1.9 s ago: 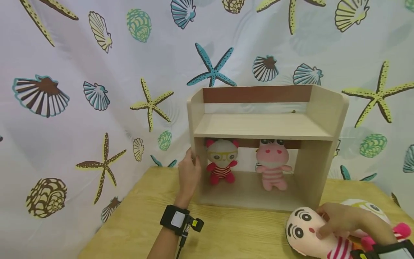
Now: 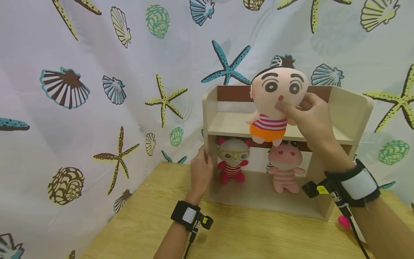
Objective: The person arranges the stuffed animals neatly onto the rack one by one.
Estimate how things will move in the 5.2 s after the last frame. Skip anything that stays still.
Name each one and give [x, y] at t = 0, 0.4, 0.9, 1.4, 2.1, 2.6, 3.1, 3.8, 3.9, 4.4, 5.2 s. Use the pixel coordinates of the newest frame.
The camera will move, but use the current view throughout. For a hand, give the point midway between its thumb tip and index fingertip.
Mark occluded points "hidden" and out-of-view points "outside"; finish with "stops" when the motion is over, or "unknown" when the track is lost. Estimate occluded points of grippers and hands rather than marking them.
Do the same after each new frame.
boy plush doll with striped shirt and orange shorts: [275, 104] [268, 98] [259, 94] [245, 90] [238, 90] stops
right hand: [283, 99] [274, 93] [265, 90] [252, 85] [244, 87] [242, 86] [242, 88] [240, 88] [240, 89] [238, 90] [251, 99]

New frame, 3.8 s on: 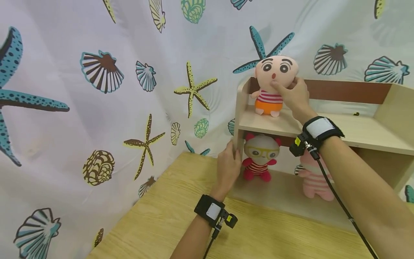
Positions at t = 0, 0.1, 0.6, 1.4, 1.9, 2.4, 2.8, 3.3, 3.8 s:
right hand: [278, 81] [278, 82] [276, 83] [291, 94] [296, 105] [309, 116] [328, 123] [350, 144] [378, 169]

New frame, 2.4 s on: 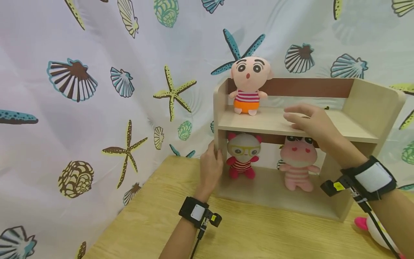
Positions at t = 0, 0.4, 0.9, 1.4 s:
right hand: [281, 113] [297, 119] [318, 137] [344, 158]

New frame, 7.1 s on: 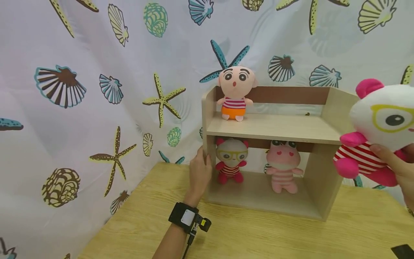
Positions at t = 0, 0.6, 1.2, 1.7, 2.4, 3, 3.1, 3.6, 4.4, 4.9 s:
large white and pink panda plush with yellow glasses: [380, 134] [345, 112] [328, 103] [323, 96] [313, 93] [310, 90] [310, 91] [307, 93] [306, 92] [310, 94]
right hand: [370, 139] [336, 122] [323, 111] [318, 104] [308, 100] [305, 97] [304, 98] [301, 99] [301, 98] [303, 101]

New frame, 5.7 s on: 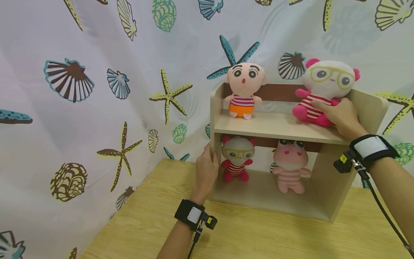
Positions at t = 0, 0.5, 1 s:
right hand: [318, 102] [328, 105] [332, 114]

